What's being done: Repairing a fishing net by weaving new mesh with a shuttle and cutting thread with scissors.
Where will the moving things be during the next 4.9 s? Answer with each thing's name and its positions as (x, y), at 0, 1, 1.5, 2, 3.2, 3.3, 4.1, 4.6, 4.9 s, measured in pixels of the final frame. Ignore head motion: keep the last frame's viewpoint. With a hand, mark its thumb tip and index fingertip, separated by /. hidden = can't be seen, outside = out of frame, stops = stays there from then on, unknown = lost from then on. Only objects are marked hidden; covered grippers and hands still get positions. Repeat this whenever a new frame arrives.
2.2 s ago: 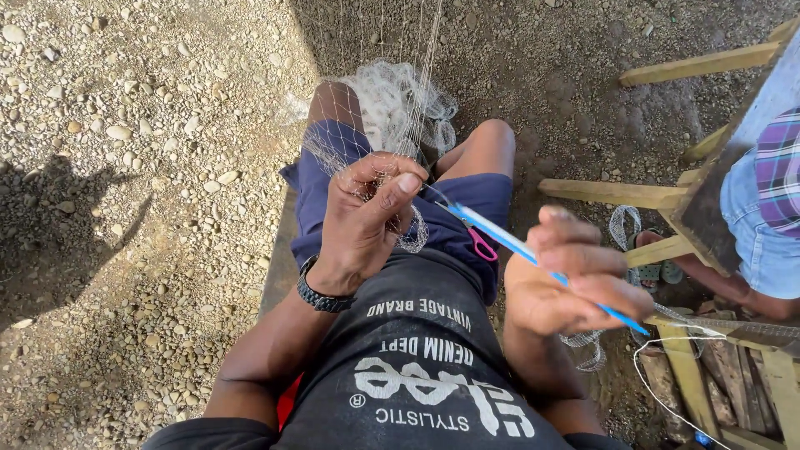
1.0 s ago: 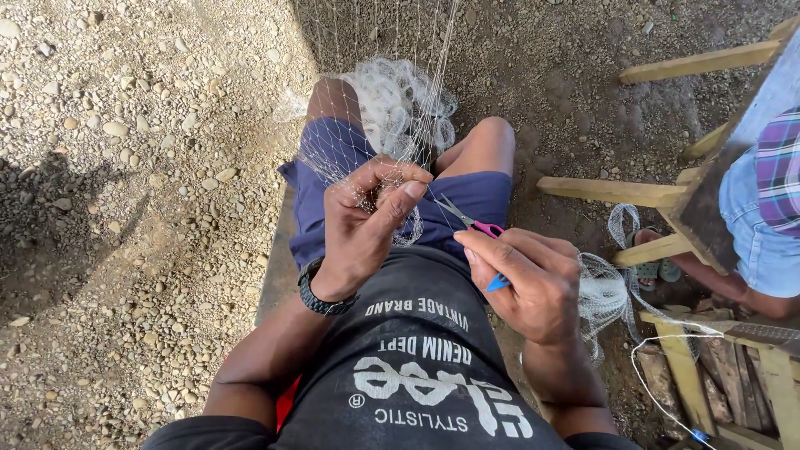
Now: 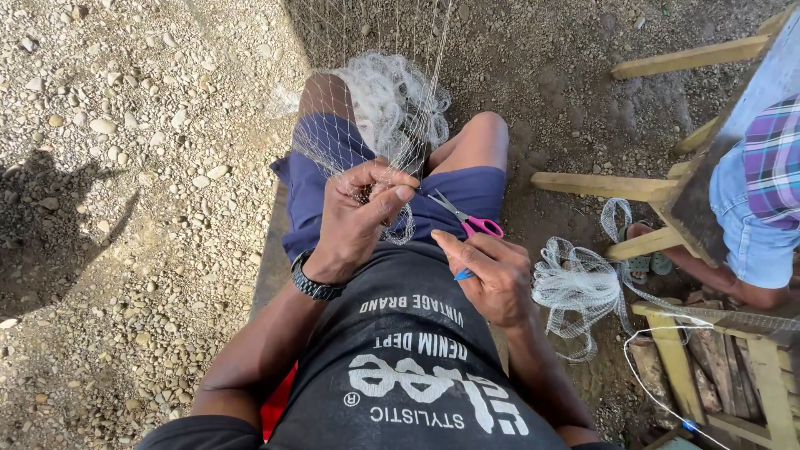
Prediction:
blue netting shuttle: (465, 274) (428, 295) (547, 101) (537, 91) (496, 223) (495, 184) (569, 190) (623, 120) (500, 77)
white mesh fishing net: (371, 140) (392, 143) (374, 141) (366, 142) (362, 136) (359, 134) (353, 131) (362, 125) (355, 128)
left hand: (413, 192)/(413, 182) (445, 212)/(446, 192) (424, 194)/(427, 191) (422, 192)/(427, 185) (421, 182)/(422, 169) (420, 179)/(421, 167) (406, 172)/(401, 155) (397, 180)/(391, 153) (395, 171)/(398, 154)
right hand: (453, 248)/(434, 231) (442, 301)/(418, 250) (459, 131)/(455, 137) (481, 114)/(452, 135) (455, 281)/(440, 289) (466, 232)/(450, 236) (540, 196)/(555, 188) (627, 153)/(628, 140) (457, 124)/(432, 130)

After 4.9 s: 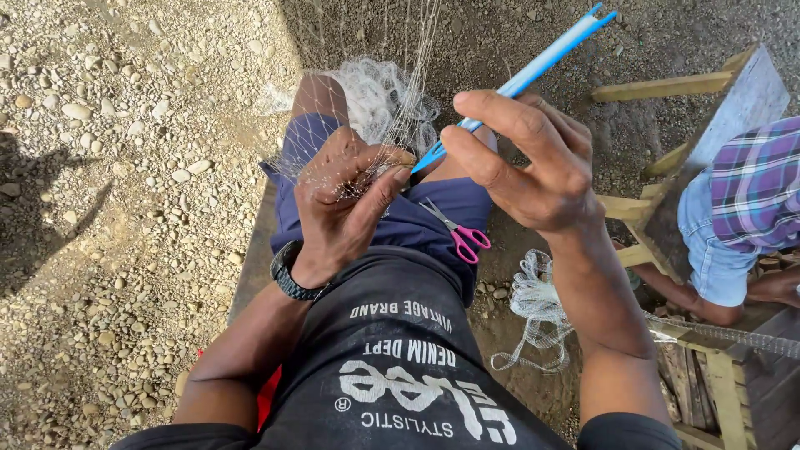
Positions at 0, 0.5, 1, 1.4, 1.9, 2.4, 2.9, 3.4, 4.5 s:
blue netting shuttle: (515, 87) (515, 68) (466, 148) (607, 321) (466, 246) (450, 282) (492, 270) (458, 311) (424, 163)
white mesh fishing net: (364, 127) (358, 127) (359, 126) (361, 126) (360, 127) (367, 140) (369, 137) (376, 139) (365, 140)
left hand: (401, 173)/(404, 156) (398, 167)/(401, 152) (395, 167)/(398, 153) (400, 165)/(400, 151) (409, 170)/(406, 159) (407, 191)/(407, 183) (388, 169)/(403, 174) (415, 201)/(420, 188) (406, 186)/(411, 185)
right hand: (470, 130)/(445, 134) (461, 121)/(439, 128) (437, 201)/(422, 195) (651, 378)/(595, 322) (448, 223)/(435, 198) (441, 245)/(415, 231) (464, 239)/(445, 222) (459, 335)/(407, 253) (410, 200)/(413, 162)

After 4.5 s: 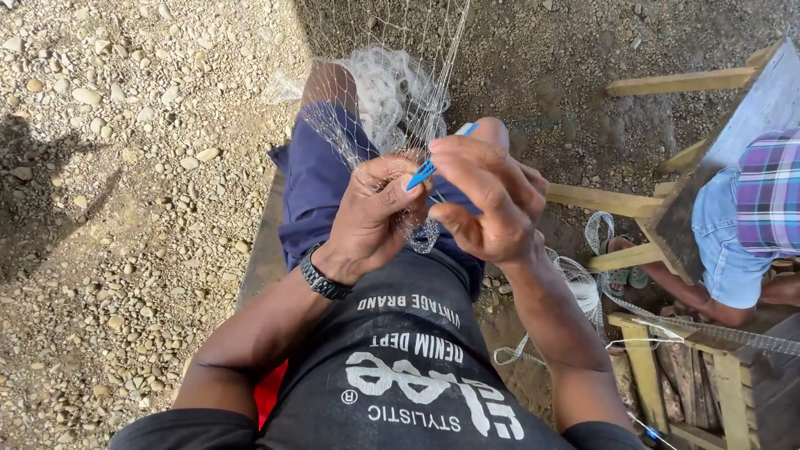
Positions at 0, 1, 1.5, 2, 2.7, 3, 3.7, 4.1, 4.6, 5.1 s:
blue netting shuttle: (440, 157) (560, 233) (475, 274) (509, 226) (505, 167) (515, 178) (501, 169) (488, 167) (493, 175) (506, 162)
white mesh fishing net: (379, 132) (376, 124) (382, 131) (393, 117) (410, 109) stops
left hand: (420, 181)/(424, 179) (421, 165)/(419, 158) (433, 180)/(433, 169) (412, 148)/(440, 145) (429, 144)/(447, 126) (434, 148)/(452, 130) (448, 154)/(446, 145) (440, 146)/(444, 153) (448, 152)/(445, 152) (444, 146)/(451, 149)
right hand: (425, 196)/(429, 156) (551, 242)/(527, 201) (468, 231)/(443, 224) (487, 202)/(474, 183) (451, 155)/(461, 128) (458, 142)/(456, 139) (457, 160)/(452, 161) (449, 162)/(442, 162) (446, 162)/(446, 161) (463, 151)/(459, 158)

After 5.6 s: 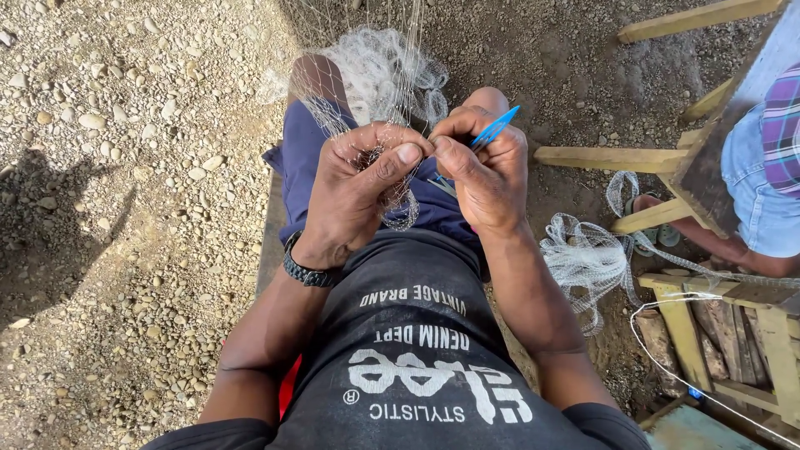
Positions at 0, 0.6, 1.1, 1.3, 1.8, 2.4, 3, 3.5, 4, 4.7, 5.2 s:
blue netting shuttle: (480, 140) (528, 122) (523, 137) (510, 140) hidden hidden (314, 170) (314, 177) (314, 184) stops
pink-handled scissors: (444, 186) (444, 186) (444, 186) (444, 186) (444, 186) (466, 195) (473, 198) (474, 198) (519, 189) (451, 131) (460, 136)
white mesh fishing net: (371, 109) (375, 109) (375, 106) (377, 104) (385, 103) (395, 104) (351, 123) (388, 134) (362, 114) (381, 106) (370, 98)
left hand: (421, 144)/(425, 142) (424, 149)/(431, 146) (411, 145)/(421, 145) (406, 141)/(418, 144) (409, 144)/(420, 158) (425, 145)/(437, 145) (295, 78)/(301, 68) (383, 134)/(390, 125) (379, 142)/(381, 136) (402, 157)/(411, 152) (379, 134)/(379, 135)
right hand: (437, 141)/(435, 144) (488, 115)/(480, 117) (483, 128)/(475, 128) (480, 125)/(470, 109) (480, 130)/(463, 110) (453, 149)/(452, 146) (479, 220)/(478, 212) (476, 225)/(480, 200) (502, 227)/(510, 189) (427, 208)/(415, 133) (419, 207)/(425, 141)

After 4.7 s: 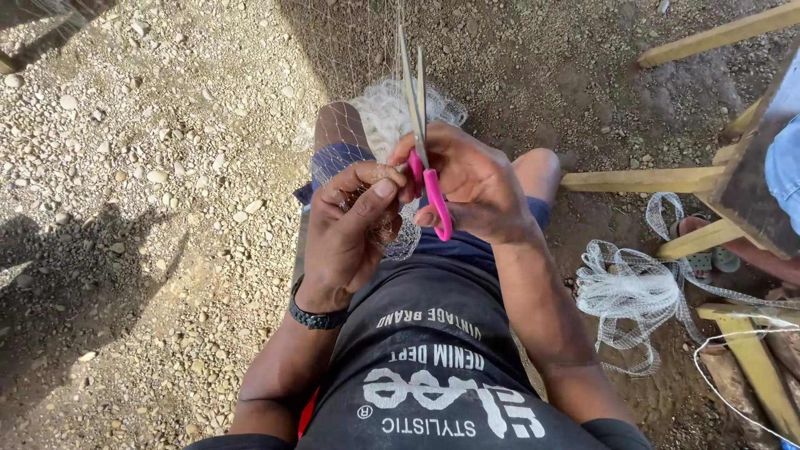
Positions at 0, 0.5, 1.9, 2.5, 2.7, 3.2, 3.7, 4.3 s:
pink-handled scissors: (422, 153) (432, 156) (444, 219) (446, 217) (447, 215) (447, 211) (448, 209) (492, 213)
white mesh fishing net: (369, 138) (364, 133) (389, 167) (391, 164) (393, 162) (394, 162) (396, 161) (388, 158)
left hand: (390, 179)/(399, 175) (374, 162)/(375, 164) (428, 226)/(440, 209) (429, 223)/(439, 206) (431, 223)/(439, 206) (429, 222)/(438, 204) (429, 221)/(435, 204) (413, 211)/(427, 190)
right hand: (416, 224)/(402, 159) (410, 223)/(410, 165) (434, 226)/(463, 196) (436, 226)/(465, 197) (439, 221)/(465, 195) (441, 215)/(463, 193) (442, 213)/(465, 191) (451, 258)/(464, 216)

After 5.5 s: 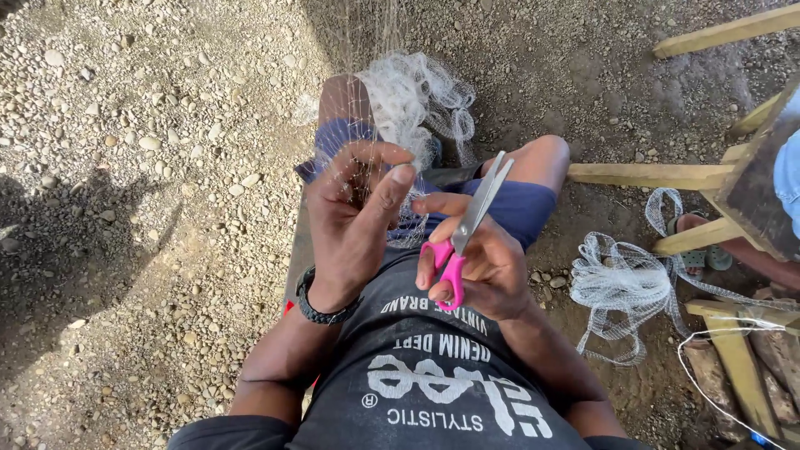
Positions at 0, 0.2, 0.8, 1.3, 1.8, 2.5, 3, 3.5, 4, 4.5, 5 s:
pink-handled scissors: (462, 235) (468, 221) (481, 207) (448, 210) (444, 204) (444, 200) (444, 199) (445, 198) (444, 199) (445, 197) (471, 200)
white mesh fishing net: (372, 127) (376, 132) (382, 130) (376, 135) (394, 145) (398, 142) (397, 143) (398, 143) (398, 143) (397, 143) (391, 140)
left hand: (405, 168)/(407, 160) (420, 176)/(421, 171) (420, 173)/(418, 168) (405, 178)/(409, 163) (433, 192)/(439, 179) (436, 191)/(440, 175) (435, 187)/(439, 171) (433, 192)/(435, 174) (430, 193)/(431, 177) (431, 193)/(434, 177) (418, 187)/(426, 168)
right hand: (435, 287)/(436, 241) (437, 277)/(441, 233) (441, 258)/(449, 212) (422, 217)/(443, 186) (425, 206)/(459, 171) (434, 195)/(460, 169) (435, 196)/(457, 170) (436, 196)/(457, 171) (438, 194)/(455, 174) (439, 195)/(455, 175) (424, 227)/(461, 179)

